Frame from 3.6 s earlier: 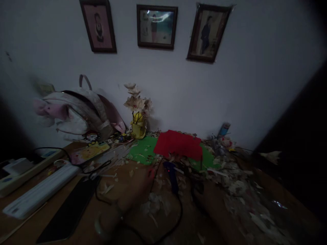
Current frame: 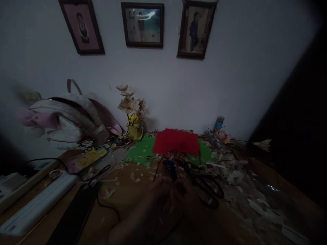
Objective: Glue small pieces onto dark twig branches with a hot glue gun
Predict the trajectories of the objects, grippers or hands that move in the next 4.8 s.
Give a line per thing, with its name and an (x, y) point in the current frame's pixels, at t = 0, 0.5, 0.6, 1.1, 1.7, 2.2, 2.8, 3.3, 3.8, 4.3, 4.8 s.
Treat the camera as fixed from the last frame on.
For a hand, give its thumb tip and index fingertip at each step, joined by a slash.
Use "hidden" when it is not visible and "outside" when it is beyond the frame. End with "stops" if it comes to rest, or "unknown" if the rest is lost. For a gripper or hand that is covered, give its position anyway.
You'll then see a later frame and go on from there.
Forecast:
blue hot glue gun: (171, 169) (171, 169) (171, 169) (171, 169) (171, 169) (171, 169) (171, 169) (173, 170) (181, 169) (187, 166) (179, 169)
dark twig branch: (156, 172) (157, 172) (156, 173) (155, 177) (155, 177) (155, 177) (155, 177) (155, 177) (156, 172) (155, 175) (153, 178)
left hand: (170, 185)/(170, 183) (166, 180)/(168, 182) (167, 185)/(167, 188) (166, 194)/(169, 191) (168, 193)/(170, 195) (170, 190)/(171, 191) (167, 189)/(170, 191) (165, 182)/(165, 190) (162, 178)/(160, 187) (156, 173)/(156, 185) (158, 176)/(156, 183)
right hand: (173, 187)/(172, 187) (177, 181)/(175, 181) (178, 180)/(175, 181) (175, 184)/(172, 182) (175, 184)/(171, 184) (175, 184)/(172, 183) (180, 180)/(180, 188) (172, 176)/(174, 170) (179, 176)/(179, 174) (185, 174)/(185, 172) (179, 176)/(176, 176)

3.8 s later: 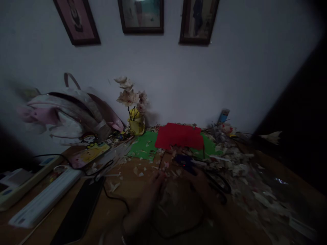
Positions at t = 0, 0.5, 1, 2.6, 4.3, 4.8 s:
blue hot glue gun: (185, 163) (192, 160) (183, 163) (184, 167) hidden (190, 168)
dark twig branch: (160, 167) (159, 170) (156, 173) (158, 170) stops
left hand: (166, 172)/(164, 181) (160, 167)/(159, 180) (161, 170)/(159, 177) (162, 168)/(162, 174) (173, 182)/(174, 186) (169, 177)/(169, 184)

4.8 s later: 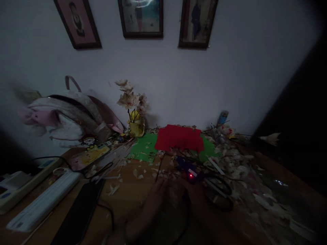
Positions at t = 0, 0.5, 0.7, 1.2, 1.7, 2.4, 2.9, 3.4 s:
blue hot glue gun: (190, 169) (188, 171) (187, 172) (186, 172) (186, 173) (186, 174) stops
left hand: (169, 179)/(169, 186) (173, 183)/(172, 190) (174, 184)/(174, 191) (174, 184)/(174, 192) (173, 182)/(173, 191) (174, 185)/(175, 192) stops

